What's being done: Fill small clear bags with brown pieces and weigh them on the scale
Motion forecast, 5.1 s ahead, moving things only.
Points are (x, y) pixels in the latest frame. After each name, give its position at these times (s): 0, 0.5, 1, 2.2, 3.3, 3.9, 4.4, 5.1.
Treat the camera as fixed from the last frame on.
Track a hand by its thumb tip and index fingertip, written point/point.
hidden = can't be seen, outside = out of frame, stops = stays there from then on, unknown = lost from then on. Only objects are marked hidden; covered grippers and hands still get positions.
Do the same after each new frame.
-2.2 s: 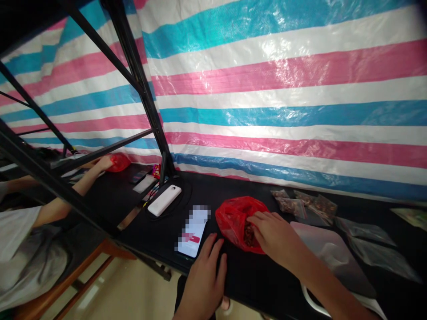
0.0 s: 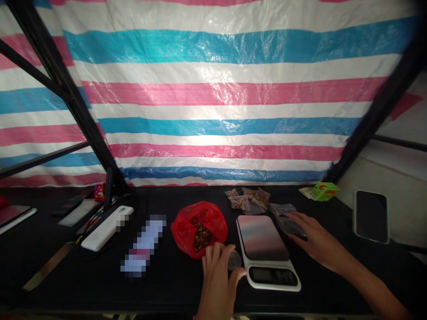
small clear zip bag: (240, 203) (241, 202) (235, 195) (205, 224) (209, 203) (208, 203) (207, 197) (211, 203)
left hand: (239, 267)/(238, 250) (195, 242)/(198, 232) (187, 241)/(193, 239) (206, 218)/(205, 226) (211, 206)/(211, 208) (208, 203)/(209, 206) (210, 208)/(211, 206) (209, 217)/(208, 219)
right hand: (290, 233)/(284, 216) (247, 201)/(248, 204) (240, 189)/(239, 190) (203, 228)/(201, 213) (207, 210)/(205, 198) (207, 206)/(203, 195) (208, 203)/(206, 189) (212, 212)/(206, 202)

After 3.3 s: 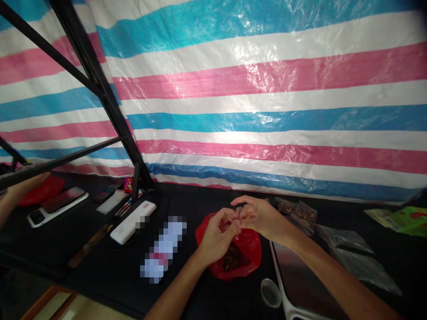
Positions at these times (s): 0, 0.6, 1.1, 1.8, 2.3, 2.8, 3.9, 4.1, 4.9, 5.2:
red plastic bag of brown pieces: (231, 251) (231, 251) (231, 251) (231, 251) (231, 251) (231, 251) (231, 251) (231, 251) (235, 240) (239, 235)
small clear zip bag: (238, 215) (236, 214) (234, 207) (238, 214) (235, 209) (233, 214) (238, 230) (241, 225) (233, 219) (236, 220)
left hand: (240, 220)/(238, 220) (235, 214)/(236, 218) (237, 220)/(239, 218) (236, 231)/(235, 233) (234, 221)/(236, 230) (236, 231)/(232, 236) (242, 228)/(240, 241) (238, 232)/(235, 242) (226, 230)/(219, 235) (228, 231)/(223, 237)
right hand: (235, 223)/(232, 207) (234, 219)/(229, 203) (235, 214)/(232, 196) (240, 226)/(233, 212) (238, 218)/(232, 207) (237, 225)/(231, 214) (237, 224)/(227, 204) unknown

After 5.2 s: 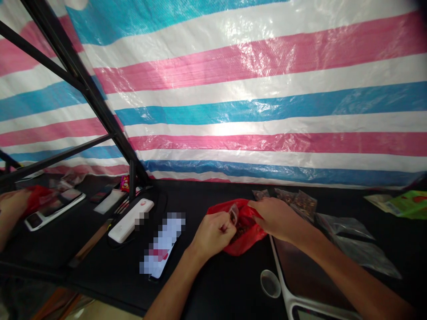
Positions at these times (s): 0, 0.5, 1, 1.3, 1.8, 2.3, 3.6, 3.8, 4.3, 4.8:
small clear zip bag: (234, 214) (232, 207) (239, 208) (242, 206) (242, 209) (238, 212) (240, 215) (238, 213) (239, 210) (238, 222)
left hand: (227, 225)/(221, 232) (226, 218)/(224, 231) (233, 222)/(228, 236) (236, 224)/(231, 234) (224, 212)/(221, 224) (245, 227)/(236, 204) (239, 221)/(241, 204) (235, 220)/(238, 200) (233, 212)/(242, 210) (236, 217)/(238, 217)
right hand: (255, 213)/(249, 211) (258, 215)/(247, 220) (242, 197)/(245, 210) (241, 200)/(244, 202) (244, 212)/(241, 203) (243, 214)/(238, 204) (242, 207)/(240, 210) (245, 208)/(235, 203) (244, 201)/(239, 201) (239, 216)/(231, 208)

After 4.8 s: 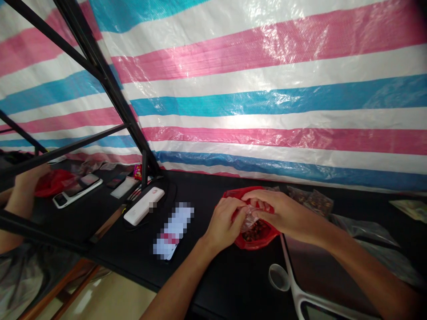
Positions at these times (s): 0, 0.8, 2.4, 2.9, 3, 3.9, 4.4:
small clear zip bag: (250, 215) (242, 198) (215, 193) stops
small clear zip bag: hidden hidden (290, 170) (271, 191) (264, 195) (262, 195) (261, 197)
left hand: (247, 210)/(249, 210) (236, 198)/(233, 191) (223, 216)/(242, 212) (262, 200)/(264, 202) (267, 202)/(262, 208) (257, 205)/(257, 213) (258, 204)/(252, 216)
right hand: (250, 209)/(242, 201) (257, 191)/(251, 183) (298, 163)/(297, 161) (267, 186)/(267, 174) (259, 193)/(259, 182) (259, 201)/(252, 188) (257, 201)/(247, 180)

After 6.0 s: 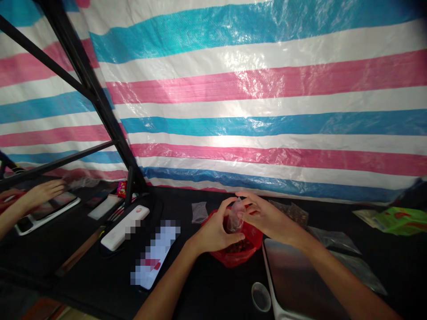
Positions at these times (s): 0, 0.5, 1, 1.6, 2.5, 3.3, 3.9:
small clear zip bag: (235, 216) (225, 202) (202, 205) (200, 210) stops
small clear zip bag: (280, 207) hidden hidden (257, 193) (231, 208) (230, 208) (233, 214)
left hand: (244, 239)/(237, 200) (231, 212)/(225, 190) (205, 204)/(199, 199) (236, 218)/(238, 214) (235, 211)/(232, 221) (224, 218)/(222, 224) (223, 227)/(227, 228)
right hand: (239, 212)/(235, 195) (249, 204)/(244, 193) unknown

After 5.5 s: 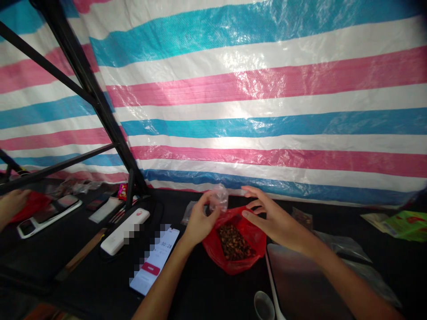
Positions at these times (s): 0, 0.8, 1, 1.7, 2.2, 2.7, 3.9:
small clear zip bag: (219, 198) (200, 209) (201, 210) (195, 207) stops
small clear zip bag: (303, 219) (291, 213) (289, 212) (248, 195) (229, 200) (231, 200) (220, 208)
left hand: (218, 207)/(216, 194) (198, 202)/(193, 202) (197, 199)/(194, 199) (230, 214)/(235, 221) (236, 214)/(237, 212) (232, 214)/(234, 218) (231, 214)/(215, 201)

